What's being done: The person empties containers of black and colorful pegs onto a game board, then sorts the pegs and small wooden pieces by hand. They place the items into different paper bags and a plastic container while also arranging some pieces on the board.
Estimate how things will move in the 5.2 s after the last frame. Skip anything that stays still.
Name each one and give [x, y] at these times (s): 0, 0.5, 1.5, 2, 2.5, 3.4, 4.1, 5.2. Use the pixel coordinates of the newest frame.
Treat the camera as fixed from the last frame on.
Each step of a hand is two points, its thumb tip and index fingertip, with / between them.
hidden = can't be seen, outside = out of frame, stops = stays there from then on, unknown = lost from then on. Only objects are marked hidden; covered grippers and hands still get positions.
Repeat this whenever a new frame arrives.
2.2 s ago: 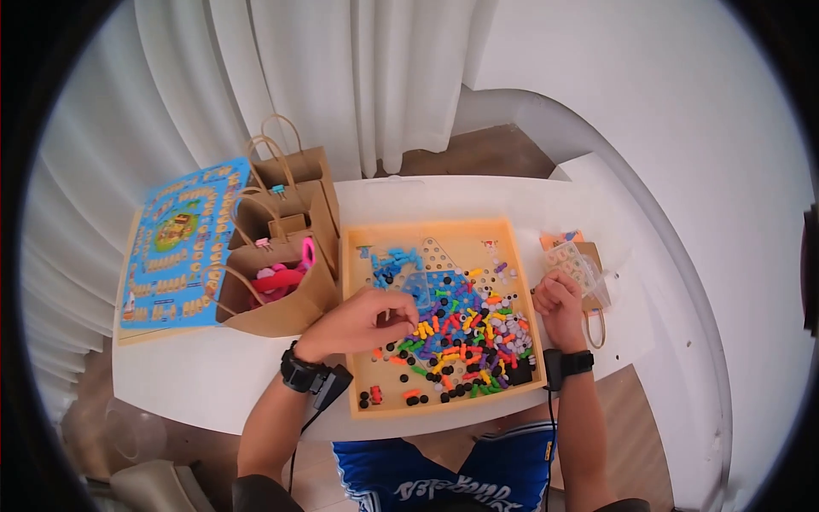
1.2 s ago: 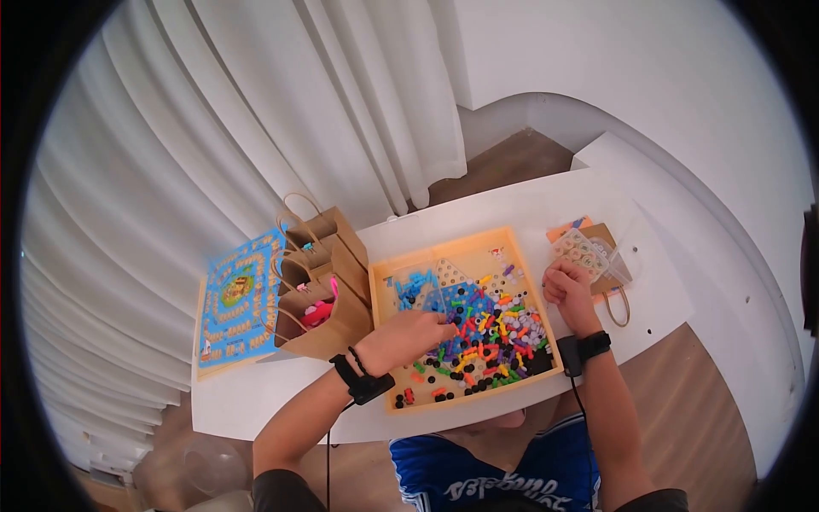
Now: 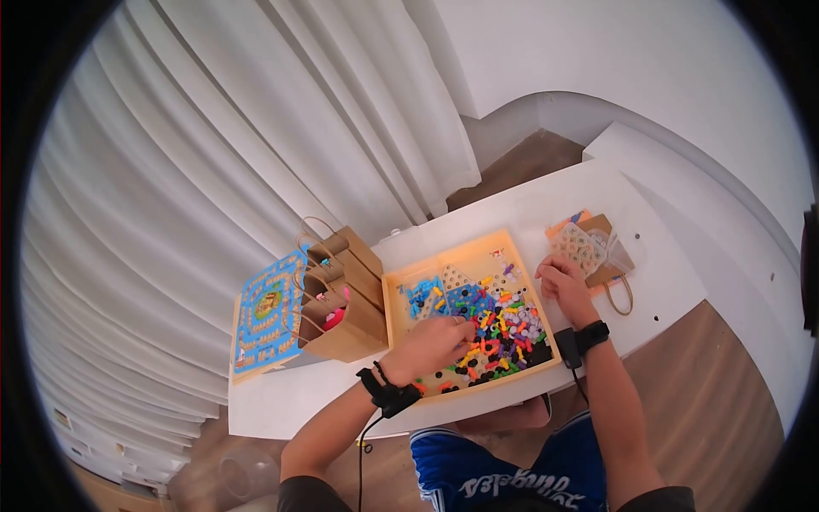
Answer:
left hand: [466, 346]/[464, 339] [467, 351]/[467, 340] [461, 364]/[458, 357] [457, 349]/[458, 343] [454, 345]/[454, 335] [484, 278]/[482, 272] [507, 297]/[502, 289] [436, 295]/[432, 287]

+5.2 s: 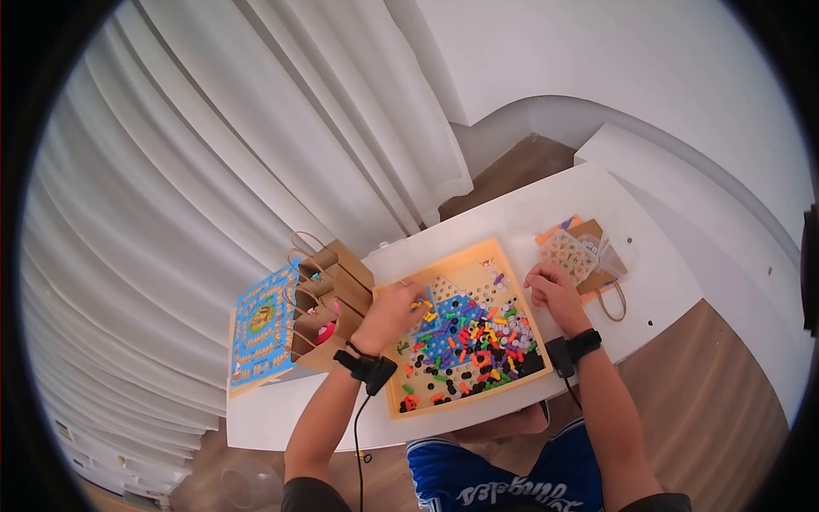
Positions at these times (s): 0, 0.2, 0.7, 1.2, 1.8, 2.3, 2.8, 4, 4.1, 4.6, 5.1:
yellow peg: hidden hidden hidden hidden hidden [477, 322] [484, 331] [482, 321] [482, 322] [472, 340] hidden
left hand: [425, 307]/[422, 300] [465, 327]/[463, 314] [475, 325]/[476, 319] [442, 307]/[438, 299] [403, 309]/[397, 326] [393, 322]/[380, 337] stops
right hand: [530, 278]/[532, 288] [530, 277]/[531, 287] [530, 277]/[532, 287] [529, 278]/[532, 288] [531, 276]/[530, 286] [487, 328]/[479, 318] [482, 339]/[481, 330] [487, 322]/[483, 316] [487, 323]/[482, 316] [475, 341]/[471, 337] [455, 332]/[451, 326]

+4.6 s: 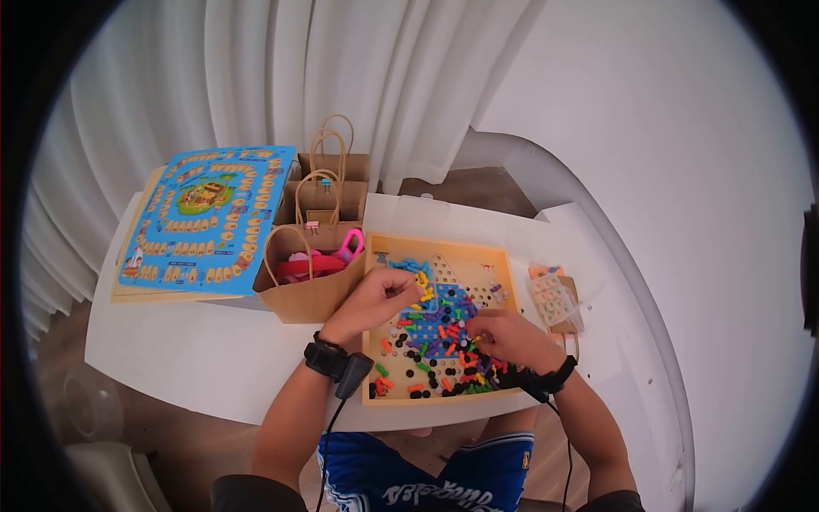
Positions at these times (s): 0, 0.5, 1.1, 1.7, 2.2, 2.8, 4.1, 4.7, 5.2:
orange peg: hidden hidden hidden hidden hidden hidden [507, 330] [483, 317] [464, 315]
right hand: [480, 342]/[476, 335] [471, 326]/[468, 318] [491, 360]/[486, 353] [493, 371]/[488, 361] [478, 378]/[470, 370] [474, 356]/[468, 347] [501, 338]/[498, 332] [481, 322]/[478, 315] [456, 318]/[449, 308]

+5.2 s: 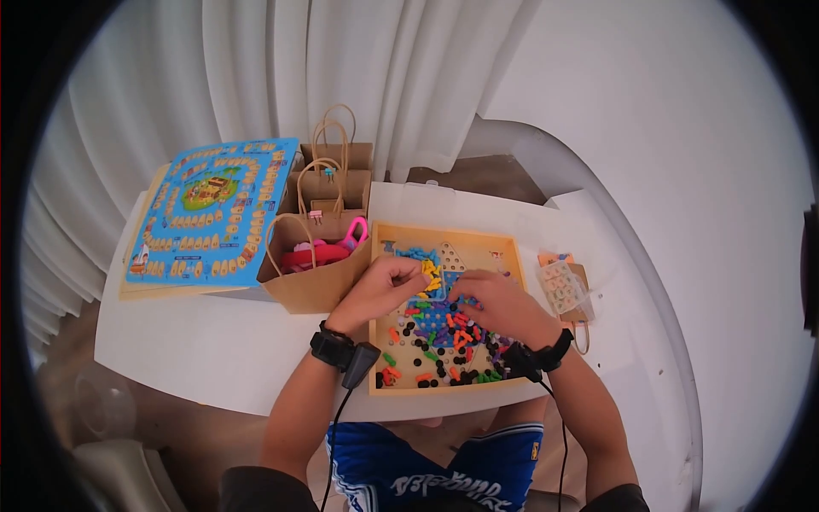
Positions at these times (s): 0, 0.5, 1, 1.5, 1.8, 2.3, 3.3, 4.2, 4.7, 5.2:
left hand: [428, 280]/[401, 292] [428, 279]/[402, 292] [429, 281]/[403, 291] [429, 280]/[401, 290] [430, 281]/[403, 292] [431, 315]/[426, 314] [406, 376]/[407, 370] [455, 324]/[457, 313] [468, 336]/[476, 330] [466, 338]/[473, 331]
right hand: [463, 305]/[456, 295] [468, 339]/[462, 330] [460, 339]/[458, 331] [500, 277]/[498, 274] [542, 295]/[538, 296] [552, 298]/[547, 298] stops

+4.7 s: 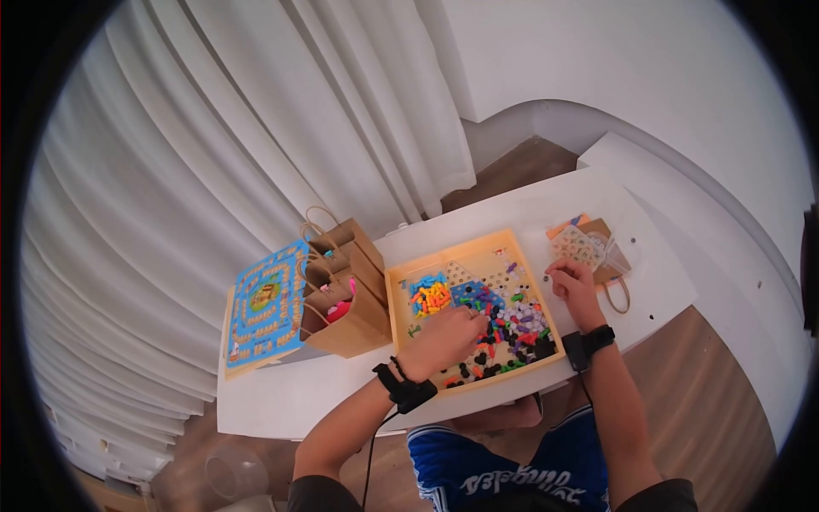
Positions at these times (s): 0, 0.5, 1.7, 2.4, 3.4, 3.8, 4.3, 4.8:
left hand: [473, 336]/[478, 329] [474, 338]/[478, 330] [420, 312]/[417, 321] [419, 314]/[415, 323] [420, 314]/[414, 323] [413, 308]/[412, 319] [395, 294]/[410, 317] [394, 292]/[410, 317]
right hand: [553, 272]/[549, 274] [553, 273]/[550, 274] [542, 279]/[541, 279] [527, 305]/[517, 302] [452, 328]/[449, 323] [440, 362]/[438, 355] [441, 325]/[441, 319] [489, 318]/[482, 312]

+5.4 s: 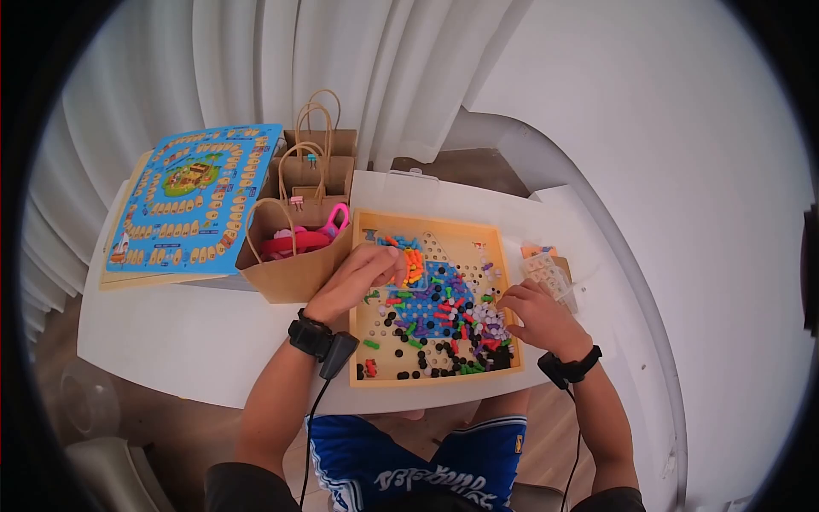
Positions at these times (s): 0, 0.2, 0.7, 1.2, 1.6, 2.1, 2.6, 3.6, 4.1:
right hand: [512, 327]/[503, 311] [511, 331]/[502, 313] [505, 309]/[500, 301] [499, 309]/[492, 303] [511, 337]/[507, 337] [511, 340]/[508, 340] [508, 346]/[506, 346] [476, 317]/[472, 308] [476, 322]/[469, 311]

